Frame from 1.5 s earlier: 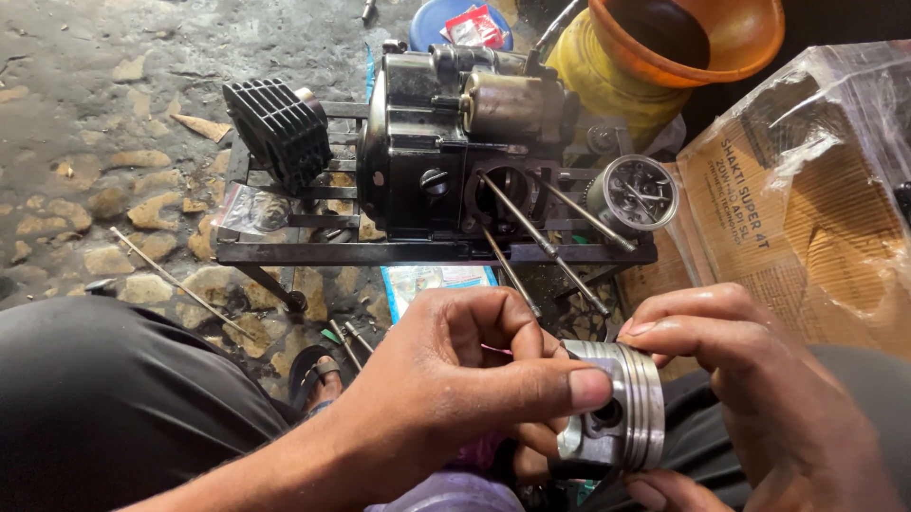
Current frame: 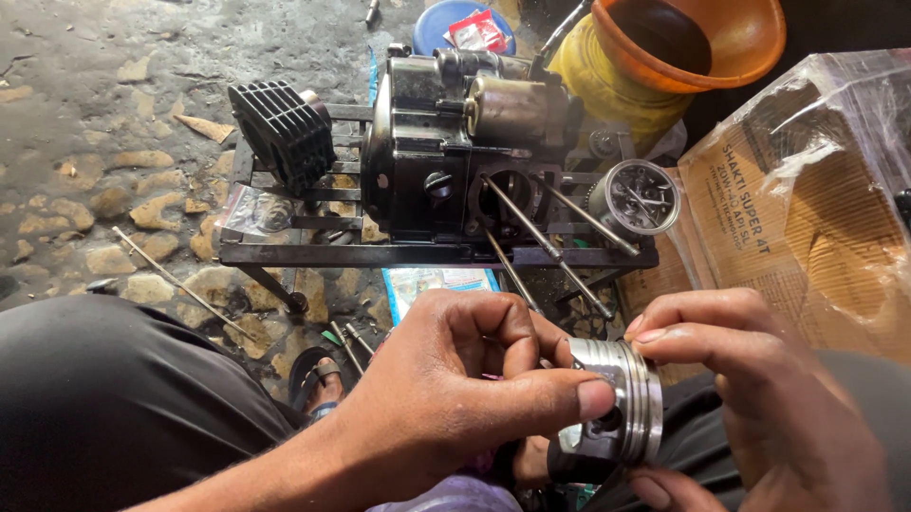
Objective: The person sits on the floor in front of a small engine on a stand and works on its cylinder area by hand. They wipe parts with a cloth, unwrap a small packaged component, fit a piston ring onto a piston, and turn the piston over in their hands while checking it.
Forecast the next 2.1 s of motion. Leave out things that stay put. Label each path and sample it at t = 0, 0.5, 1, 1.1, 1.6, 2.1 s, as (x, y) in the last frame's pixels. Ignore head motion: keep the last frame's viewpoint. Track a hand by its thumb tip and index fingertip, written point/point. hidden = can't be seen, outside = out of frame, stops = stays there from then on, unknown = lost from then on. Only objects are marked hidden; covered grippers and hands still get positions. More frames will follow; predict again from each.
silver piston with rings: (612, 402) (609, 399) (626, 378) (622, 368) (604, 354) (620, 414)
left hand: (594, 392)/(529, 402) (583, 388)/(505, 401) (581, 375)/(606, 333) (582, 366)/(611, 321) (590, 381)/(589, 332) (575, 397)/(605, 383)
right hand: (615, 468)/(645, 348) (609, 467)/(642, 345) (681, 398)/(613, 330) (671, 386)/(615, 322) (638, 374)/(632, 318) (611, 438)/(604, 403)

